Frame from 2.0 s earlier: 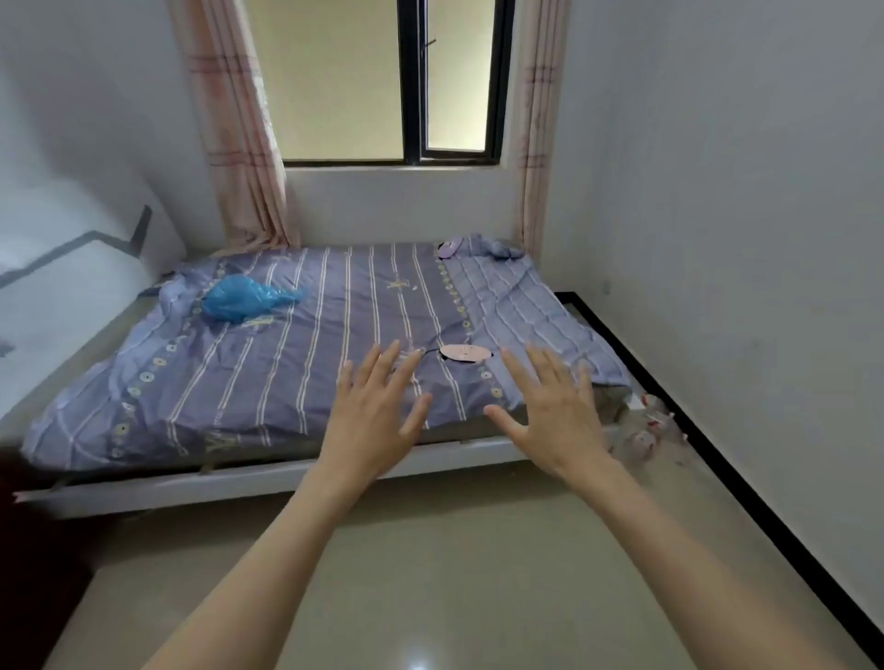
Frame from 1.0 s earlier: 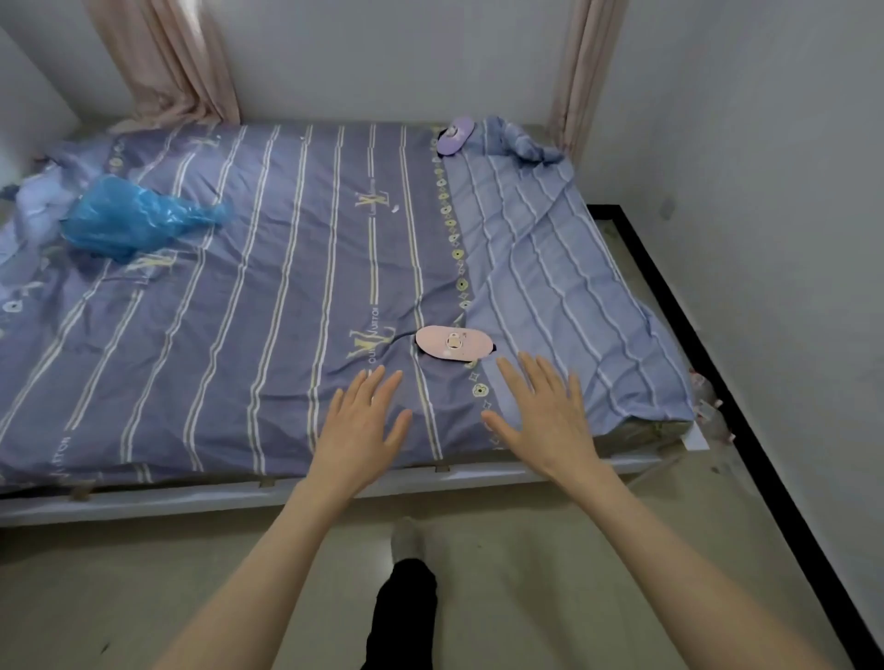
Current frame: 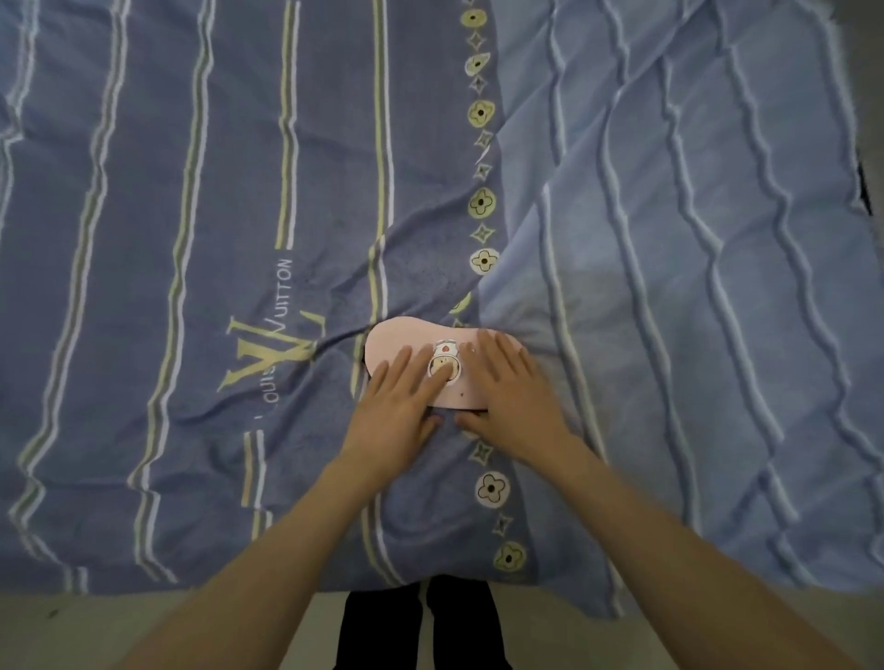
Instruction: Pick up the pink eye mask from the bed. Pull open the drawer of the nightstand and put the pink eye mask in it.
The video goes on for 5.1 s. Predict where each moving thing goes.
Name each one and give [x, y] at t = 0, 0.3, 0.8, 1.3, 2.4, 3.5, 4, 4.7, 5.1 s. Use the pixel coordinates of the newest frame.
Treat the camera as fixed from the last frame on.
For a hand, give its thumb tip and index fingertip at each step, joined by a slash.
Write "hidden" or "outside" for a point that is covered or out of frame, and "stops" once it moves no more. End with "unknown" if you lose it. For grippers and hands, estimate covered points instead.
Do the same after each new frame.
pink eye mask: [445, 362] [440, 352] [422, 345] [384, 362] [383, 369] [165, 478] hidden hidden outside
left hand: [438, 409]/[446, 357] [414, 376]/[434, 343] [402, 350]/[425, 335] [354, 348]/[357, 338] [363, 371]/[379, 342] [146, 497]/[137, 443] unknown
right hand: [456, 406]/[466, 340] [487, 381]/[474, 334] [440, 374]/[441, 322] [423, 352]/[436, 322] [427, 359]/[407, 333] [176, 483]/[160, 440] unknown

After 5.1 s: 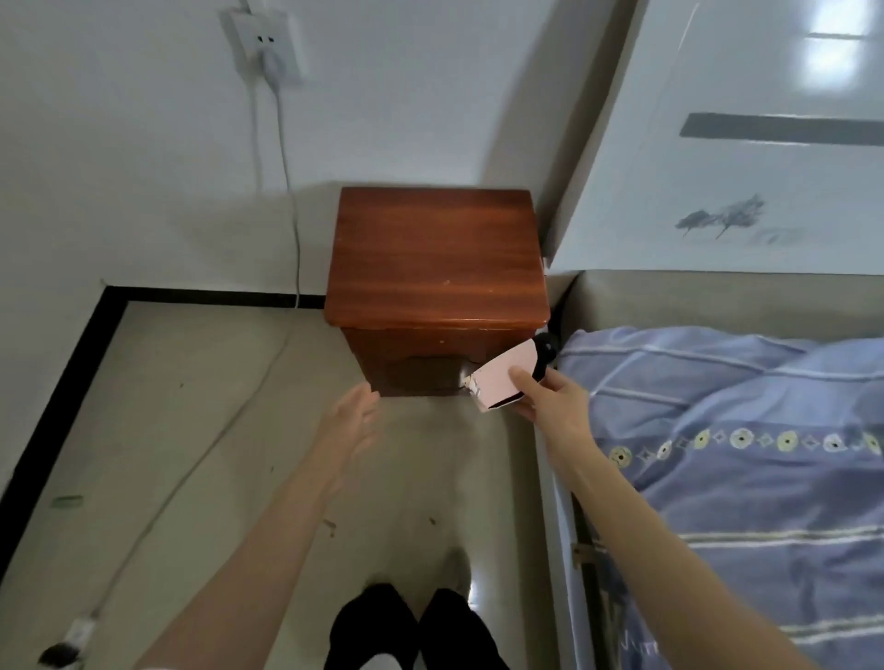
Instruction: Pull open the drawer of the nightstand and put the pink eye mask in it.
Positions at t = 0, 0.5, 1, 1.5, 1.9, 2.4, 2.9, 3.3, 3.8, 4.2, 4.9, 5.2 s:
pink eye mask: [506, 374] [447, 310] [447, 320] [524, 326] [532, 321] [539, 333] [538, 354] [539, 378] [528, 390] [524, 398] [412, 364] [360, 365]
wooden nightstand drawer: [439, 341] [439, 341] [439, 341] [439, 341] [430, 341] [431, 343] [430, 351] [431, 365] [431, 377] [432, 383] [436, 379] [440, 378]
left hand: [369, 386]/[372, 384] [332, 317]/[339, 318] [343, 333]/[346, 330] [340, 336]/[342, 335] [330, 318]/[331, 319] [331, 316]/[334, 320] [333, 317]/[339, 340] [335, 369]/[329, 368] [341, 388]/[334, 385] [349, 393]/[339, 387] [343, 380]/[344, 362] [339, 383]/[340, 366]
right hand: [512, 372]/[515, 368] [452, 304]/[453, 311] [449, 313]/[455, 314] [535, 321]/[528, 319] [544, 317]/[538, 313] [546, 332]/[540, 326] [549, 350]/[544, 347] [550, 373]/[541, 367] [540, 385]/[537, 385] [535, 393]/[532, 393] [419, 355]/[417, 362] [364, 353]/[364, 357]

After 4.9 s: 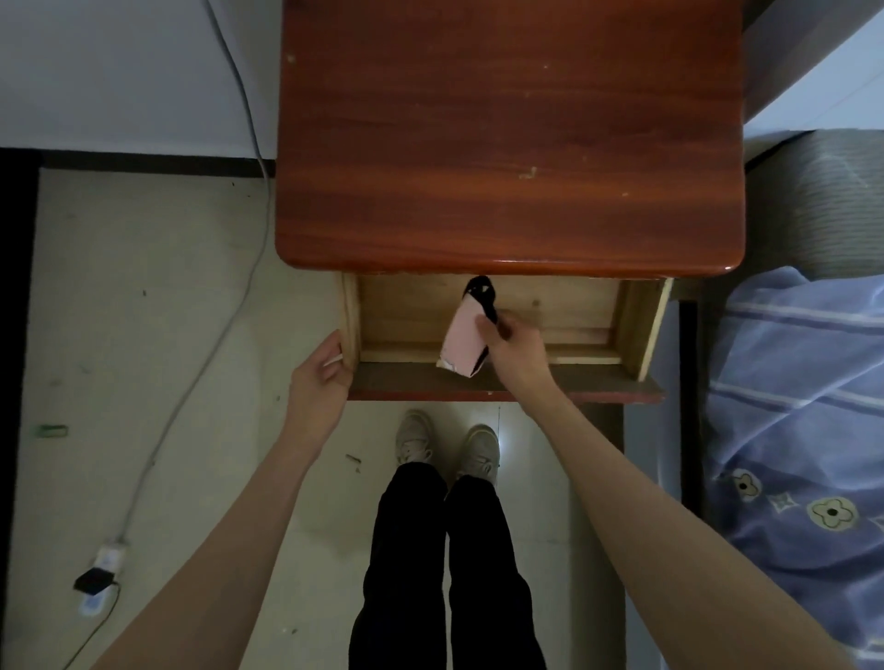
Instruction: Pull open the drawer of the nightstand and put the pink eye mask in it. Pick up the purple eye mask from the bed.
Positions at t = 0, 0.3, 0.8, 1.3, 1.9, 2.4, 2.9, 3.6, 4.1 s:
pink eye mask: [467, 333] [377, 324] [376, 312] [369, 318] [376, 316] [419, 319] [396, 313] hidden hidden
left hand: [349, 364]/[348, 327] [343, 367]/[341, 329] [344, 369]/[343, 328] [347, 363]/[351, 324] [367, 355]/[350, 339] [376, 329]/[374, 317] [363, 356]/[339, 302] [635, 327]/[617, 153] unknown
right hand: [481, 317]/[476, 327] [381, 304]/[381, 307] [388, 307]/[396, 291] [367, 320]/[379, 299] [386, 323]/[400, 313] [446, 322]/[447, 317] [429, 318]/[428, 316] outside unknown

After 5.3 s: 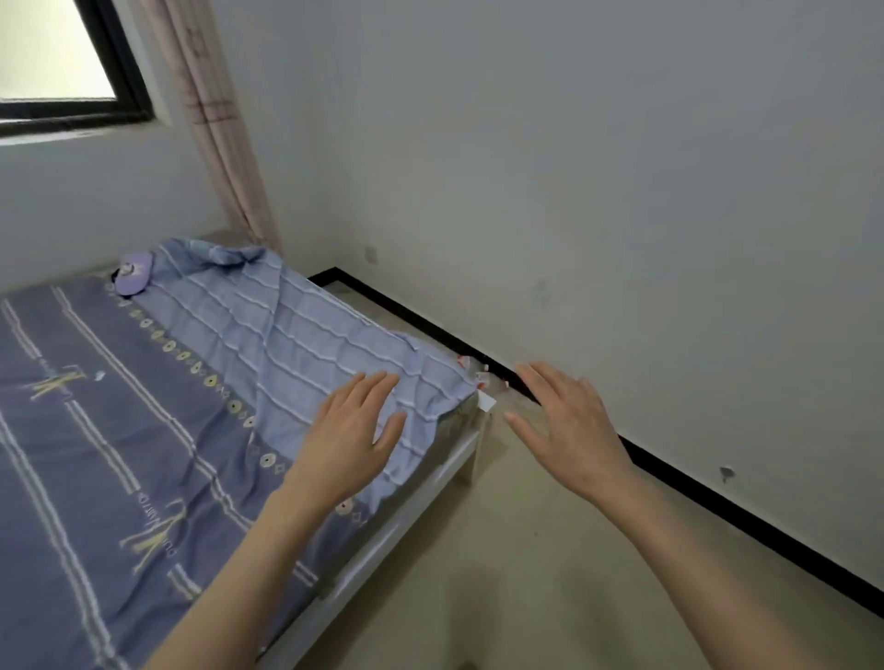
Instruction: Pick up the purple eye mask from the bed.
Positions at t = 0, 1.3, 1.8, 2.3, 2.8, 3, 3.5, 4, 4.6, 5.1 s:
purple eye mask: [133, 272] [133, 272] [133, 272] [133, 272] [133, 272] [133, 272] [136, 270] [166, 251] [225, 253] [248, 236]
left hand: [403, 410]/[395, 369] [458, 216]/[442, 212] [343, 187]/[328, 184] [262, 191]/[246, 191] [201, 238]/[187, 242] [176, 255]/[162, 259] [147, 266]/[134, 263] [166, 246]/[158, 243] [236, 254]/[217, 250] [256, 229]/[252, 238]
right hand: [507, 410]/[514, 361] [485, 201]/[473, 190] [362, 178]/[349, 168] [272, 171]/[257, 166] [201, 223]/[182, 221] [192, 250]/[171, 246] [190, 268]/[175, 269] [189, 248]/[182, 254] [219, 243]/[223, 241] [241, 223]/[240, 225]

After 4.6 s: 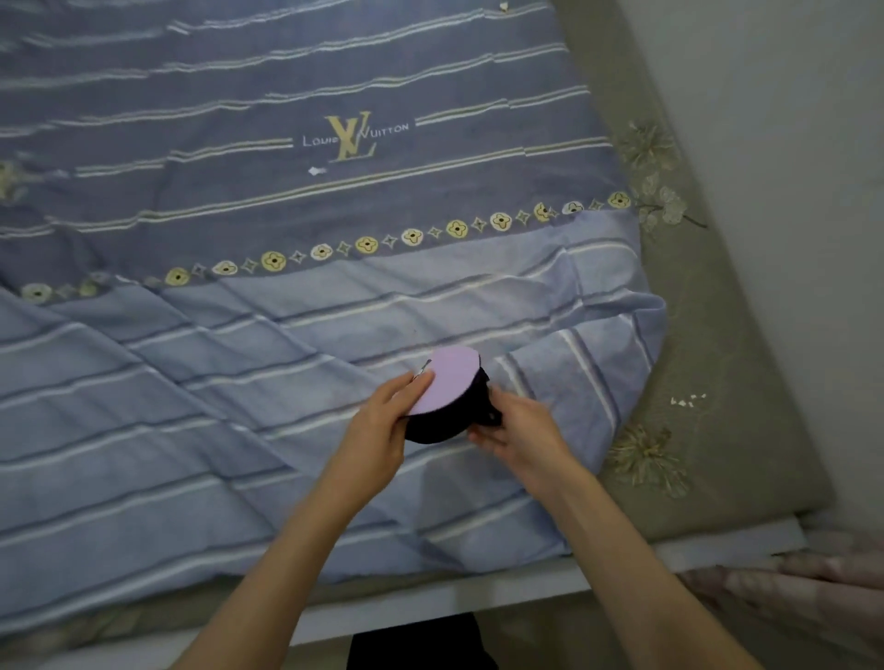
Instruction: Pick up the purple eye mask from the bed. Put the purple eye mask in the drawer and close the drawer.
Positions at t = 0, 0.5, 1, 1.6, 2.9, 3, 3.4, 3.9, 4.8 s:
purple eye mask: [446, 391] [294, 455] outside hidden hidden hidden outside outside outside
left hand: [398, 409]/[424, 364] [251, 480]/[254, 448] outside unknown
right hand: [483, 384]/[469, 393] [329, 442]/[315, 429] outside unknown

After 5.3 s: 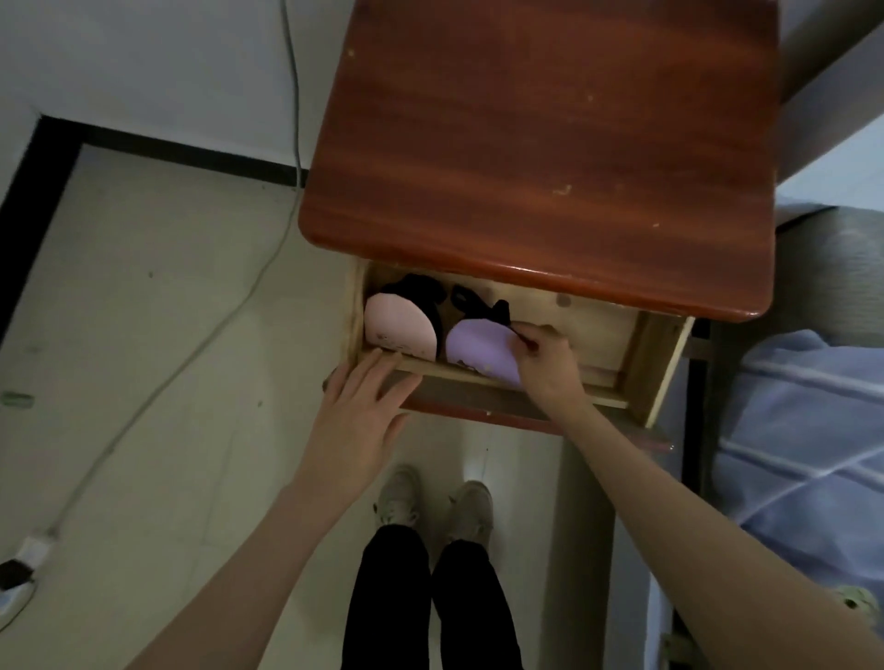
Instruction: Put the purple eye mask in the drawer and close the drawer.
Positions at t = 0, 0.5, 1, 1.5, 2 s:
left hand: [399, 423]/[406, 383] [401, 418]/[413, 396] [391, 420]/[411, 397] [393, 374]/[411, 357] [392, 358]/[398, 296]
right hand: [516, 339]/[507, 332] [505, 322]/[509, 309] [519, 361]/[528, 343] [532, 364]/[538, 363] [546, 381]/[611, 289]

